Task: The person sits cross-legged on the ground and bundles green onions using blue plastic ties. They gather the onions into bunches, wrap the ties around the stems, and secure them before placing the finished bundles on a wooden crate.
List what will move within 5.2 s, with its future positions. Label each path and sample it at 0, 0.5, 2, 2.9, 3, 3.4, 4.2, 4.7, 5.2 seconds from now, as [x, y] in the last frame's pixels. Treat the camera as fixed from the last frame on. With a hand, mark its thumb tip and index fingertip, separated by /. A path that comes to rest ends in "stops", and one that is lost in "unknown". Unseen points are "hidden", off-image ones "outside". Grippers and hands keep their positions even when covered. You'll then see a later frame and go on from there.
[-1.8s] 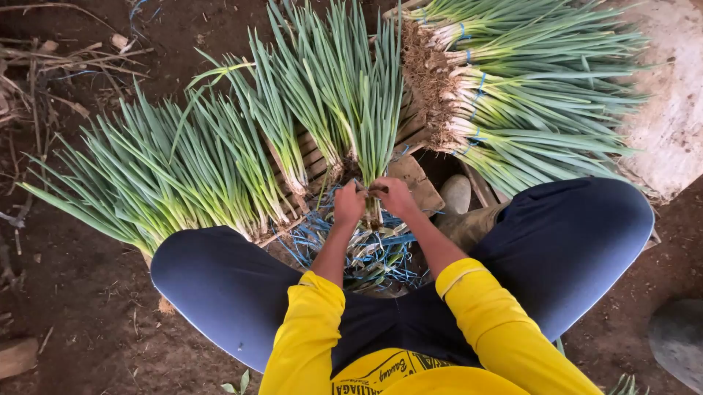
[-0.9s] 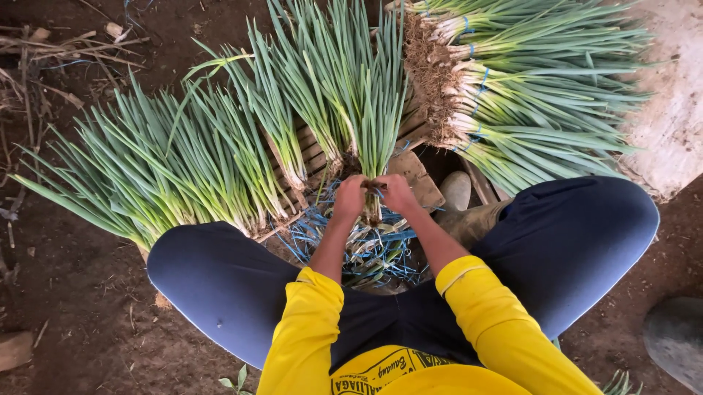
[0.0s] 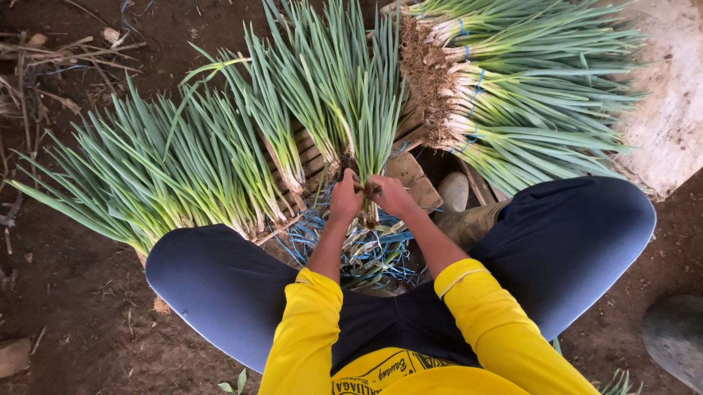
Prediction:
left hand: [357, 190]/[356, 182] [360, 190]/[359, 182] [362, 193]/[361, 186] [361, 194]/[363, 190] [358, 193]/[360, 191] [362, 195]/[362, 195] [355, 198]/[356, 194] [352, 198]/[354, 203] [360, 194]/[360, 192]
right hand: [365, 196]/[366, 189] [368, 194]/[372, 194] [376, 196]/[378, 195] [376, 198]/[376, 194] [380, 197]/[382, 196] [375, 200]/[379, 196] stops

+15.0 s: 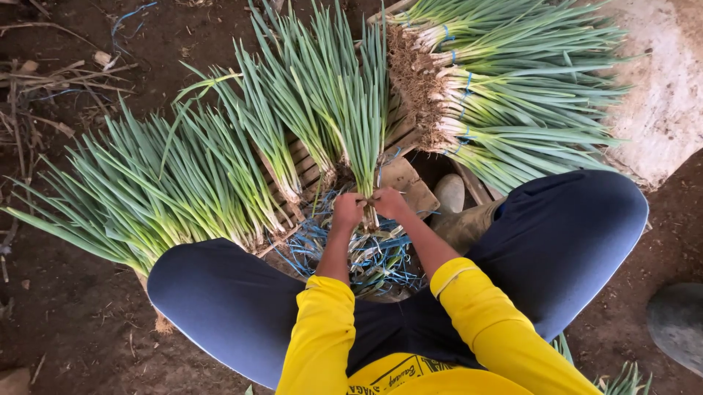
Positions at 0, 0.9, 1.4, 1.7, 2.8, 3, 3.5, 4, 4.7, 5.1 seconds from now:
left hand: [365, 203]/[364, 199] [365, 204]/[365, 200] [364, 203]/[364, 199] [364, 203]/[365, 200] [366, 203]/[364, 199] [366, 203]/[364, 200] [364, 204]/[364, 202] [357, 201]/[360, 203] [347, 197]/[349, 196] [358, 189]/[348, 195]
right hand: [375, 204]/[375, 204] [369, 203]/[372, 203] [371, 206]/[372, 207] [368, 206]/[370, 206] [372, 207]/[375, 206] [373, 206]/[377, 206] [377, 208]/[380, 209] [385, 204]/[391, 205] [383, 200]/[388, 205] [364, 193]/[371, 196]

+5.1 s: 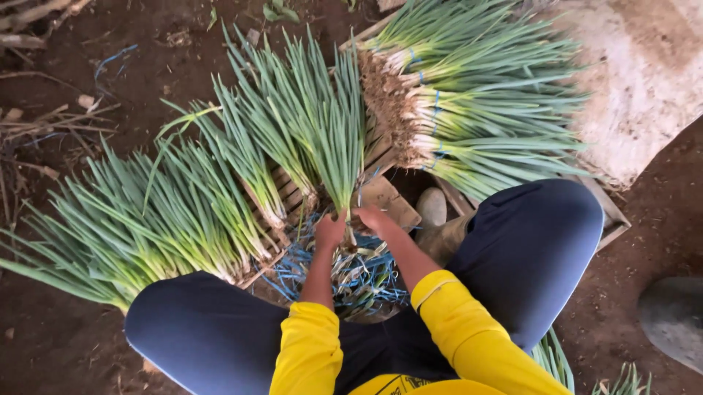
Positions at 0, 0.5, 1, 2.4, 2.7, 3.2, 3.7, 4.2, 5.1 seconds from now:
bunch of green onions: [338, 156] [331, 155] [422, 124] [433, 102] stops
left hand: [342, 208]/[333, 216] [359, 212]/[335, 205] [370, 197]/[345, 171] [206, 198]/[201, 186] [153, 203]/[153, 190] [139, 226]/[137, 218] [122, 238]/[125, 228] [123, 235]/[125, 223] [147, 213]/[145, 203]
right hand: [348, 212]/[356, 214] [346, 183]/[369, 181] [373, 177]/[389, 160] [385, 120]/[386, 124] [331, 132]/[330, 130] [264, 282]/[259, 284] [267, 288]/[258, 278] [261, 282]/[252, 273] [273, 259]/[271, 257]

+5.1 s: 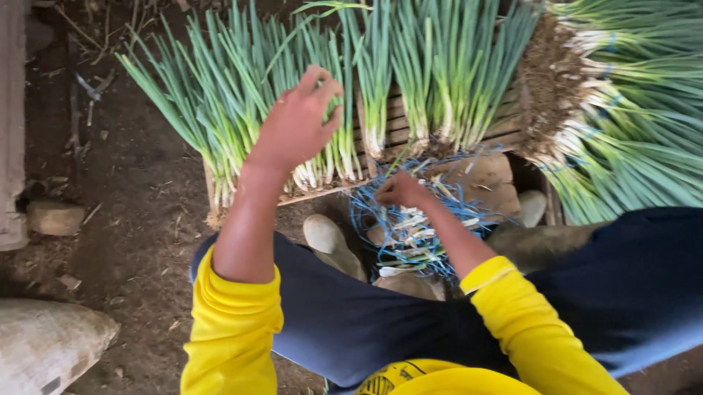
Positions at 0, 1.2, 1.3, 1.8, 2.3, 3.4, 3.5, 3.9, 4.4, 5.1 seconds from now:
blue plastic tie: [379, 197] [511, 169] [523, 172] [529, 182] [518, 151] [507, 111] [508, 109] [492, 100] [524, 90] [527, 104]
left hand: [336, 104]/[336, 94] [447, 135]/[464, 120] [465, 140]/[487, 117] [509, 160]/[503, 159] [498, 147]/[491, 150] [460, 136]/[460, 140] [462, 135]/[461, 138] [470, 125]/[474, 125] [481, 143]/[487, 146] [494, 159]/[500, 165]
right hand: [380, 200]/[377, 196] [516, 162]/[509, 121] [532, 166]/[522, 115] [534, 174]/[516, 125] [529, 166]/[522, 148] [566, 90]/[555, 87] [569, 80]/[565, 78] [530, 123]/[524, 122] [504, 120]/[499, 125] [541, 93]/[533, 94]

